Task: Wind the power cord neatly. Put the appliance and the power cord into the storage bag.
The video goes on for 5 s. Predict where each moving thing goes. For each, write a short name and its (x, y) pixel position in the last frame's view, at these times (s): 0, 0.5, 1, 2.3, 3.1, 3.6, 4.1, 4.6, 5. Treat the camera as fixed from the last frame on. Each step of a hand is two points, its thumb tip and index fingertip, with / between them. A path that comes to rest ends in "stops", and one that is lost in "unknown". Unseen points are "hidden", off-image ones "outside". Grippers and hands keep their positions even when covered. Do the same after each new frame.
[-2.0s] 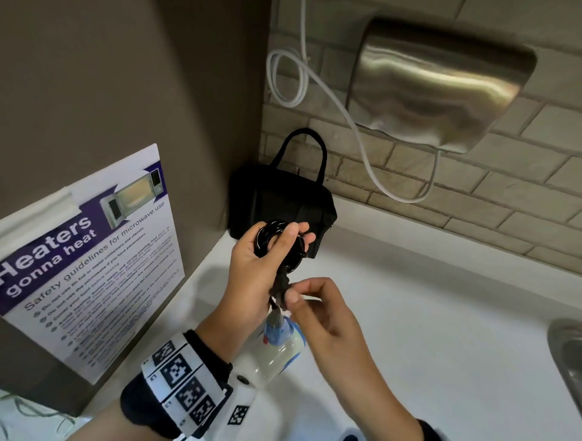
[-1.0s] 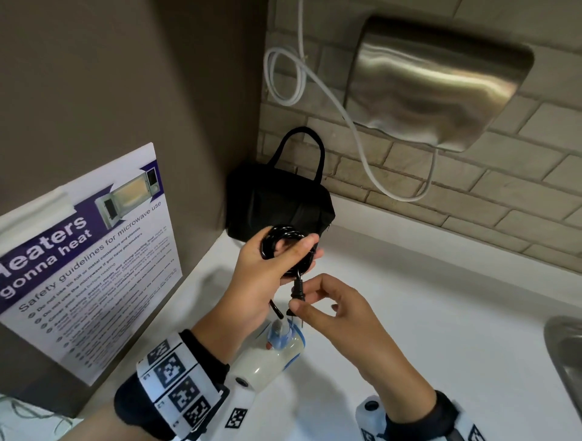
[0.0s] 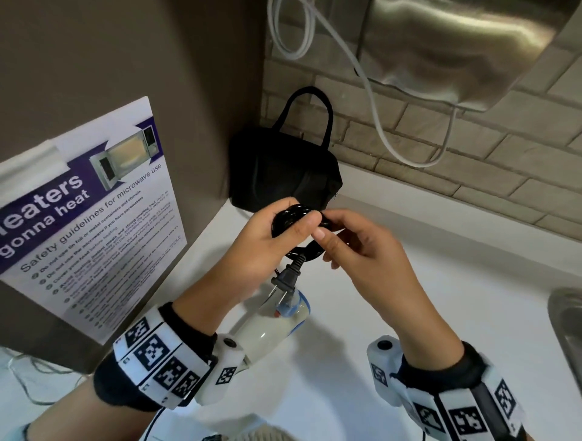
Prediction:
black power cord: hidden (343, 215) (367, 255) (365, 291) (327, 250) stops
white and blue hair dryer: (271, 327) (274, 314) (299, 341) (309, 345) stops
black zippered storage bag: (284, 171) (284, 171) (284, 171) (284, 171) (281, 174) (252, 244) (223, 286) (229, 285) (228, 282)
left hand: (321, 213)/(308, 233) (299, 289)/(299, 263) (322, 280)/(312, 274) (310, 287)/(306, 294) (252, 286)/(258, 279) (225, 249)/(240, 244) (209, 265)/(199, 245) (216, 268)/(216, 271) (218, 273)/(215, 275)
right hand: (315, 231)/(308, 221) (354, 216)/(348, 217) (369, 257)/(366, 262) (365, 303)/(361, 293) (301, 186)/(309, 166) (299, 229)/(300, 223) (291, 214)/(276, 222) (281, 224)/(284, 230) (279, 241)/(280, 237)

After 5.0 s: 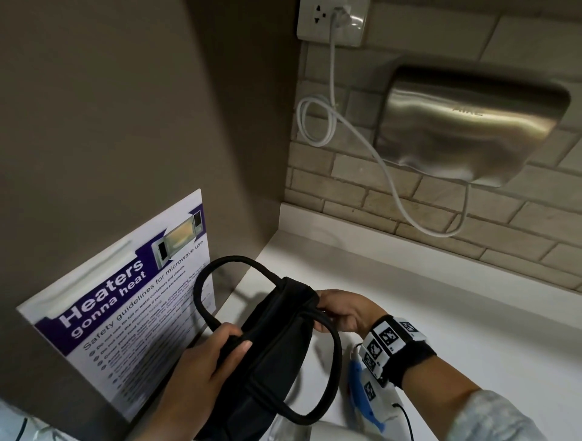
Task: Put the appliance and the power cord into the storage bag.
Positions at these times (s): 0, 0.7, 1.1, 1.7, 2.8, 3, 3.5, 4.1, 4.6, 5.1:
black power cord: (371, 353) (371, 353) (371, 353) (371, 353) (371, 353) (371, 353) (393, 376) (395, 380) (410, 398) (441, 407)
white and blue hair dryer: (347, 430) (347, 430) (347, 430) (347, 430) (347, 430) (347, 430) (347, 430) outside outside outside
black zippered storage bag: (261, 359) (265, 362) (263, 357) (273, 336) (272, 353) (273, 355) stops
left hand: (250, 348)/(248, 351) (255, 356)/(249, 360) (251, 353)/(246, 344) (254, 304)/(259, 289) (246, 294)/(248, 285) (245, 304)/(245, 285) (345, 375)/(352, 370) outside/(382, 439) outside outside
right hand: (305, 308)/(307, 305) (321, 293)/(322, 297) (326, 283)/(325, 282) (261, 330)/(267, 328) (294, 426)/(279, 436) (290, 420)/(257, 414) (392, 367)/(384, 350) (385, 365)/(373, 347) (393, 432)/(375, 407) outside

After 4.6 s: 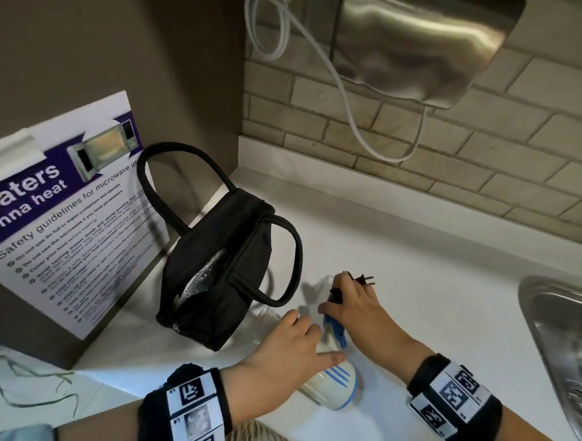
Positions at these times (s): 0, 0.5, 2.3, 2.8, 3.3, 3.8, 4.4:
black power cord: (344, 291) (370, 298) (230, 203) (236, 225) hidden hidden hidden
white and blue hair dryer: (327, 375) (327, 387) (199, 277) (209, 276) (168, 252) stops
left hand: (282, 375)/(333, 355) (314, 392)/(317, 377) (197, 219)/(192, 232) (190, 219)/(194, 229) (189, 220)/(192, 223) (182, 263)/(183, 230) (180, 300)/(146, 339)
right hand: (336, 331)/(321, 313) (373, 346)/(361, 345) (245, 247)/(231, 253) (242, 279)/(229, 268) (226, 269)/(237, 271) (224, 238)/(235, 249) (206, 244)/(219, 252)

